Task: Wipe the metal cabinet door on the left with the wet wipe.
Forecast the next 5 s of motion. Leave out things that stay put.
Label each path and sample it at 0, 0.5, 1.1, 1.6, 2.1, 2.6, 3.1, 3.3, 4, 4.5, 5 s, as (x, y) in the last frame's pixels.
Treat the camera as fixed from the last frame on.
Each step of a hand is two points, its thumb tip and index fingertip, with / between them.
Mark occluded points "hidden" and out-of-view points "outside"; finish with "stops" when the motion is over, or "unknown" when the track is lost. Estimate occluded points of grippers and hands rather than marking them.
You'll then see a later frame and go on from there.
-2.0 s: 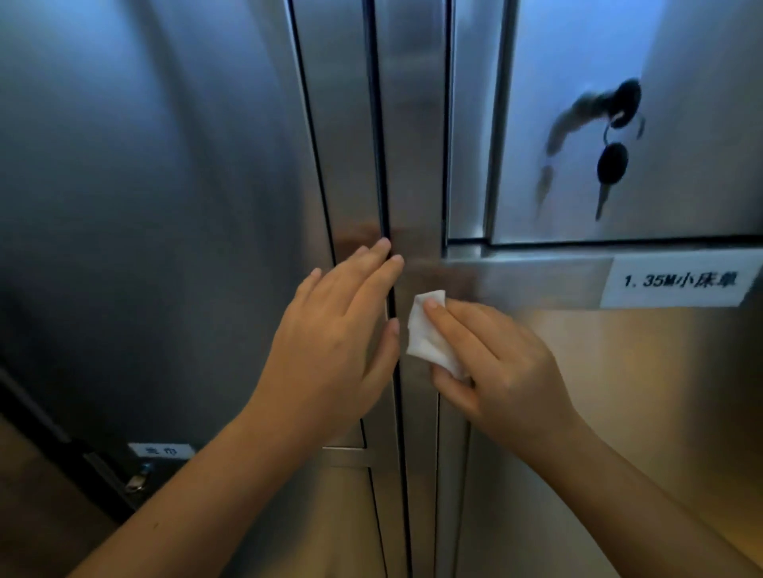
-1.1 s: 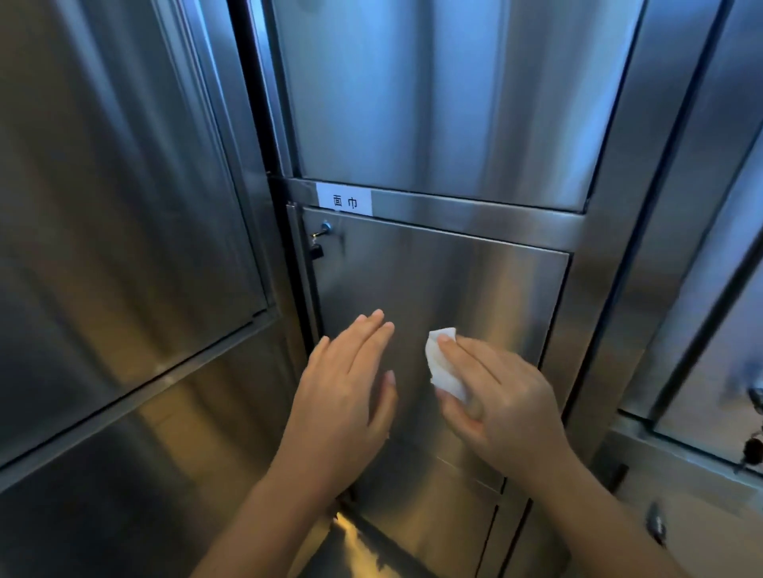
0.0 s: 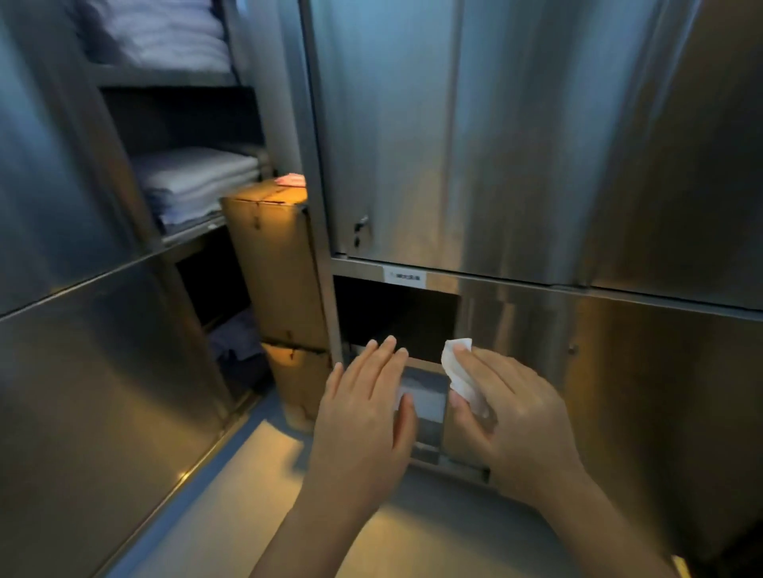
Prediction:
white wet wipe: (461, 373) (199, 357) (221, 243) (223, 228) (168, 185) (138, 129) (92, 44) (79, 18) outside outside outside
left hand: (406, 400)/(405, 356) (118, 394)/(135, 363) (199, 262)/(196, 243) (208, 242)/(204, 227) (153, 193)/(148, 178) (118, 134)/(114, 117) (75, 65)/(66, 49) (63, 39)/(51, 16) outside outside outside
right hand: (451, 390)/(458, 350) (184, 369)/(205, 340) (216, 241)/(223, 235) (219, 231)/(222, 221) (165, 187)/(166, 176) (136, 135)/(135, 123) (95, 49)/(88, 35) (81, 26)/(74, 6) outside outside outside

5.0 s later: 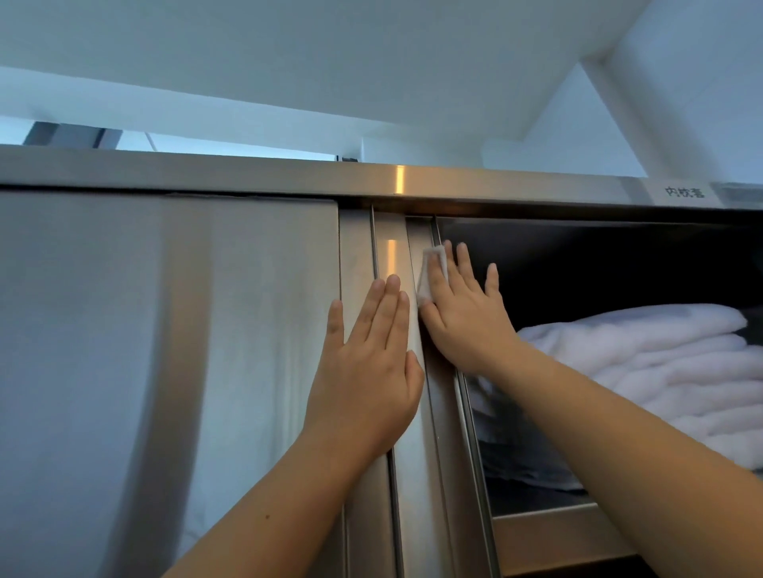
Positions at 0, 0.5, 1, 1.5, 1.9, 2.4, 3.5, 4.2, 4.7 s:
white wet wipe: (432, 273) (427, 242) (426, 239) (435, 291) (445, 361) (453, 406) outside outside outside
left hand: (413, 347)/(403, 275) (411, 344)/(401, 288) (412, 344)/(402, 280) (414, 368)/(405, 304) (409, 418)/(402, 355) (411, 467)/(402, 388) outside outside outside
right hand: (421, 289)/(433, 242) (417, 256)/(427, 212) (417, 250)/(425, 207) (425, 311)/(436, 262) (438, 387)/(449, 329) (446, 442)/(457, 372) outside/(489, 556) outside outside

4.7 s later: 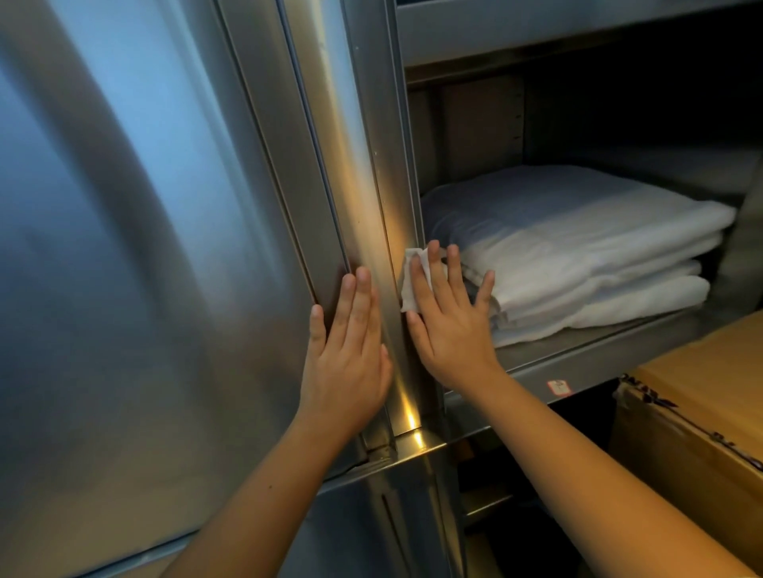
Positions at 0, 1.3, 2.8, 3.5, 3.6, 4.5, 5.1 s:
white wet wipe: (416, 278) (433, 382) outside outside outside outside outside
left hand: (381, 336)/(368, 275) (367, 321)/(354, 260) outside outside outside outside outside
right hand: (411, 302)/(423, 250) (421, 400)/(434, 370) outside unknown

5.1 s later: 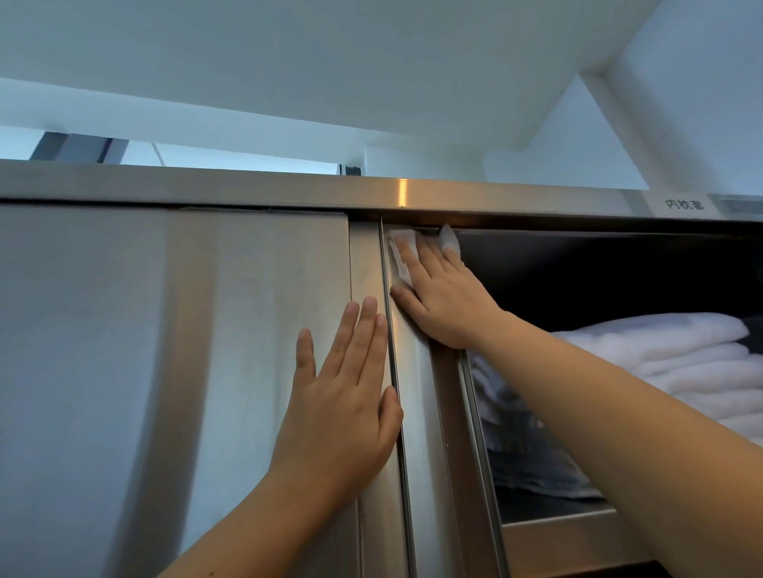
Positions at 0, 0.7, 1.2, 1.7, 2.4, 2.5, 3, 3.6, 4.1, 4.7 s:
white wet wipe: (418, 253) (423, 257) (441, 375) (444, 400) (443, 430) (439, 406) (436, 364) (451, 473) outside outside
left hand: (391, 381)/(378, 315) (391, 382)/(375, 319) (390, 430)/(370, 356) (379, 455)/(365, 376) (380, 454)/(365, 374) (378, 454)/(364, 375) (380, 454)/(366, 375) (409, 570)/(392, 470) outside outside
right hand: (392, 282)/(399, 231) (392, 279)/(403, 232) (411, 419)/(420, 352) (409, 447)/(419, 370) (415, 463)/(420, 396) (410, 434)/(418, 372) (406, 388)/(413, 330) (422, 521)/(429, 439) outside outside

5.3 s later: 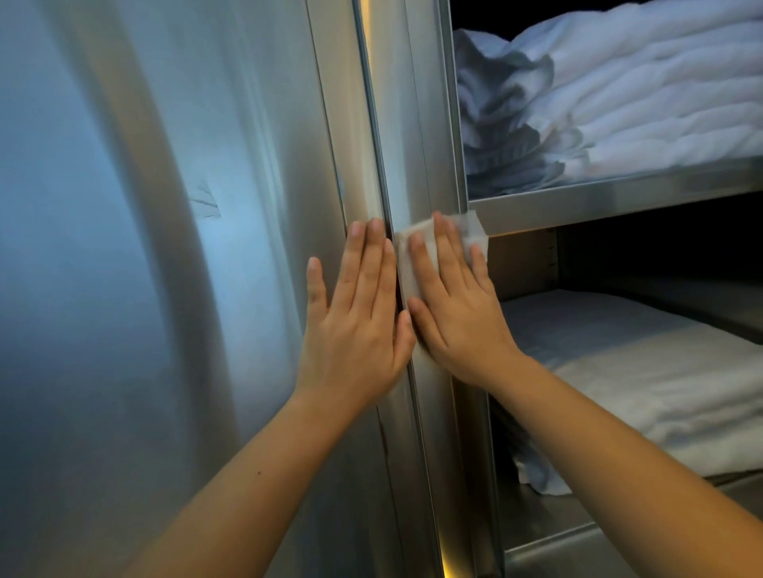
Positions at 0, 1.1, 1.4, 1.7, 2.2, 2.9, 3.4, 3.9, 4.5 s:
white wet wipe: (438, 250) (462, 406) (471, 480) (463, 433) (470, 473) (477, 558) outside (477, 577) (449, 371)
left hand: (403, 298)/(380, 231) (431, 440)/(400, 378) (434, 477)/(411, 415) (436, 482)/(413, 418) (436, 486)/(416, 415) (435, 487)/(416, 416) (430, 497)/(416, 427) (403, 495)/(397, 429) (371, 410)/(361, 342)
right hand: (409, 288)/(417, 228) (433, 443)/(447, 387) (448, 510)/(455, 454) (439, 462)/(449, 409) (447, 500)/(454, 446) outside/(454, 539) outside outside/(469, 556) (407, 437)/(430, 362)

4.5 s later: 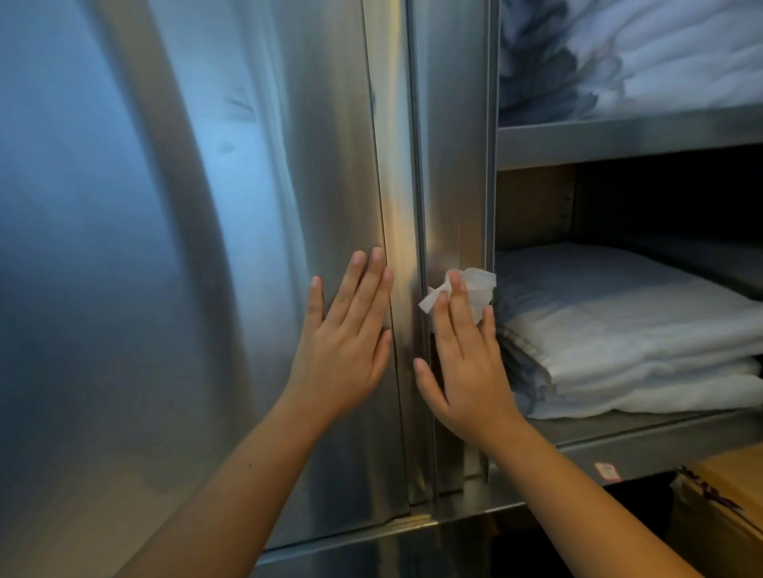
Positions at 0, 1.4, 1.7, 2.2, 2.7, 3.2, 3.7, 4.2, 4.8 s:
white wet wipe: (461, 292) (426, 49) outside outside outside outside (422, 8) (430, 128) (426, 86)
left hand: (387, 323)/(383, 260) (358, 105)/(335, 28) outside outside outside (354, 15)/outside (367, 113)/(348, 29) (371, 161)/(355, 80) (372, 161)/(355, 84)
right hand: (417, 348)/(444, 283) (374, 111)/(403, 6) outside outside outside outside (373, 65)/outside (383, 170)/(407, 96) (383, 126)/(403, 47)

